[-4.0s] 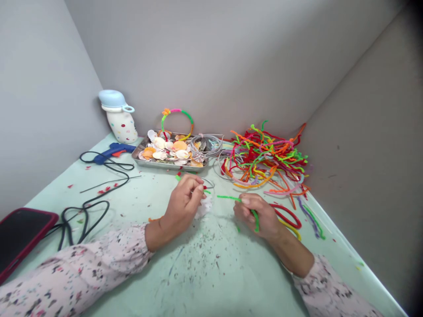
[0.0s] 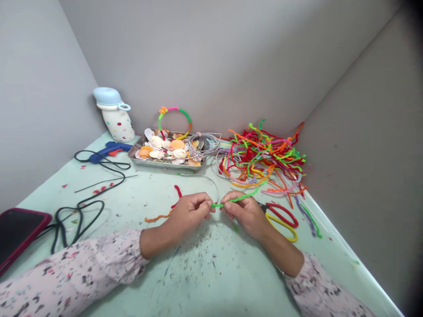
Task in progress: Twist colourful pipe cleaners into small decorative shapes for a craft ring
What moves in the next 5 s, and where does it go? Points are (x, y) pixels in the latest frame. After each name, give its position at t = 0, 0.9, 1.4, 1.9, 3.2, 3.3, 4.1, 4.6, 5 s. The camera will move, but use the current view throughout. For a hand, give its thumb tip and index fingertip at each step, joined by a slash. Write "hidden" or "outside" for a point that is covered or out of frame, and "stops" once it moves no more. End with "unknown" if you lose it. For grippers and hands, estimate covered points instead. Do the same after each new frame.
green pipe cleaner: (238, 199) (242, 195) (251, 211) (246, 203) (262, 235) (261, 232) (257, 201) (257, 203) (255, 199)
left hand: (211, 205)/(212, 214) (214, 207)/(213, 211) (210, 202)/(207, 206) (212, 210)/(212, 213) (206, 206)/(206, 210) (208, 205)/(207, 211) (219, 207)/(215, 211) (212, 209)/(211, 212) (219, 206)/(217, 209)
right hand: (224, 204)/(221, 206) (224, 200)/(222, 200) (222, 209)/(219, 207) (220, 207)/(218, 209) (222, 214)/(214, 213) (222, 212)/(215, 212) (223, 204)/(224, 208) (222, 206)/(222, 208) (224, 202)/(225, 207)

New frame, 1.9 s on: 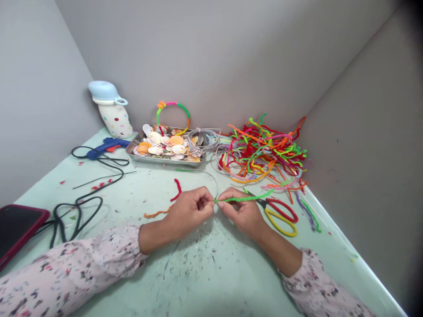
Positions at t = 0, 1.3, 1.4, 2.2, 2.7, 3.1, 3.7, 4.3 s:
green pipe cleaner: (246, 199) (262, 230) (261, 227) (257, 196) (257, 199) (255, 194) (244, 197) (254, 194)

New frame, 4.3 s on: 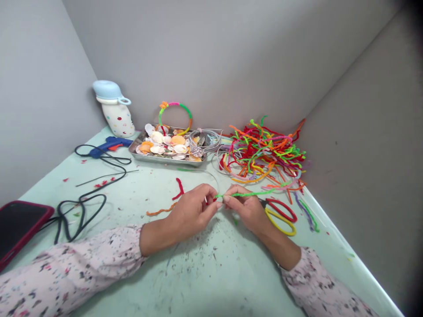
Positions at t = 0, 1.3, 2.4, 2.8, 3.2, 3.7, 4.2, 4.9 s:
green pipe cleaner: (254, 194) (230, 220) (219, 231) (236, 237) (242, 238) (258, 235) (275, 230) (270, 231)
left hand: (219, 204)/(217, 202) (223, 194)/(227, 195) (206, 174)/(212, 179) (219, 189)/(221, 189) (217, 187)/(213, 193) (214, 192)/(210, 198) (223, 212)/(214, 219) (225, 201)/(219, 204)
right hand: (225, 197)/(226, 202) (223, 258)/(223, 251) (237, 243)/(224, 244) (218, 200)/(216, 214) (217, 205)/(220, 222) (225, 209)/(232, 224) (237, 220)/(247, 232) (233, 214)/(240, 228)

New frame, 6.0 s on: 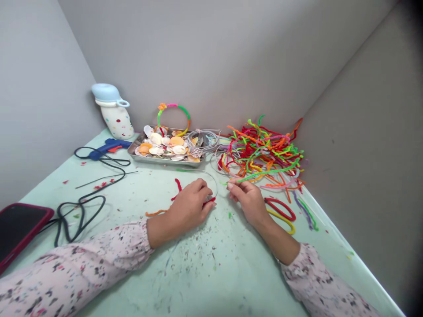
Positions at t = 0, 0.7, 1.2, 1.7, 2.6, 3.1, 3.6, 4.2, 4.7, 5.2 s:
green pipe cleaner: (263, 173) (269, 177) (266, 179) (266, 183) (258, 234) (255, 235) (255, 233) (253, 237) stops
wire headband partly wrapped in red and green: (200, 187) (210, 182) stops
left hand: (214, 203)/(213, 198) (207, 190)/(213, 189) (215, 195)/(215, 190) (212, 192)/(217, 189) (210, 191)/(220, 184) (211, 195)/(220, 187) (213, 197)/(216, 196) (212, 195)/(216, 194) stops
right hand: (229, 184)/(229, 184) (229, 189)/(230, 188) (227, 189)/(225, 187) (224, 190)/(222, 188) (223, 199)/(221, 195) (223, 200)/(219, 198) stops

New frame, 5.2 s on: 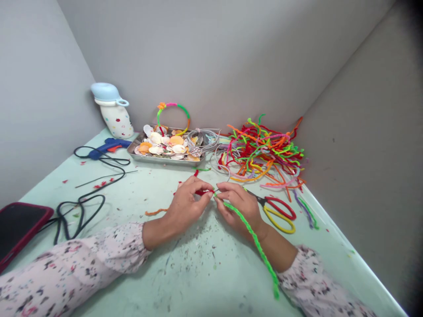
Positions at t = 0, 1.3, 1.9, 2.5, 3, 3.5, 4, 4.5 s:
green pipe cleaner: (254, 236) (241, 186) (241, 171) (247, 192) (249, 216) (248, 204) (246, 211) (254, 207)
left hand: (210, 194)/(214, 191) (210, 196)/(215, 196) (211, 197)/(216, 199) stops

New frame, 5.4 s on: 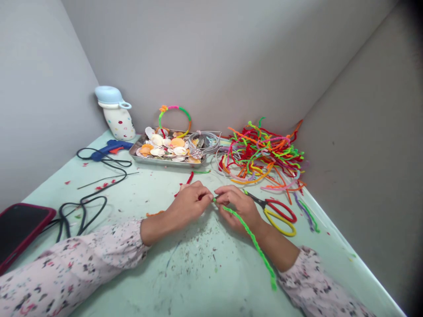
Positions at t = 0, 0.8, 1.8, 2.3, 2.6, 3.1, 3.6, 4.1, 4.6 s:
green pipe cleaner: (250, 232) (254, 217) (239, 174) (236, 166) (234, 163) (224, 162) (216, 156) (211, 167) (215, 170)
right hand: (222, 208)/(218, 205) (223, 204)/(219, 202) (220, 198)/(218, 200) (219, 198)/(219, 202) (220, 197)/(219, 199) (219, 197)/(217, 202) (222, 199)/(221, 194) (222, 198)/(216, 195) (222, 199)/(218, 197)

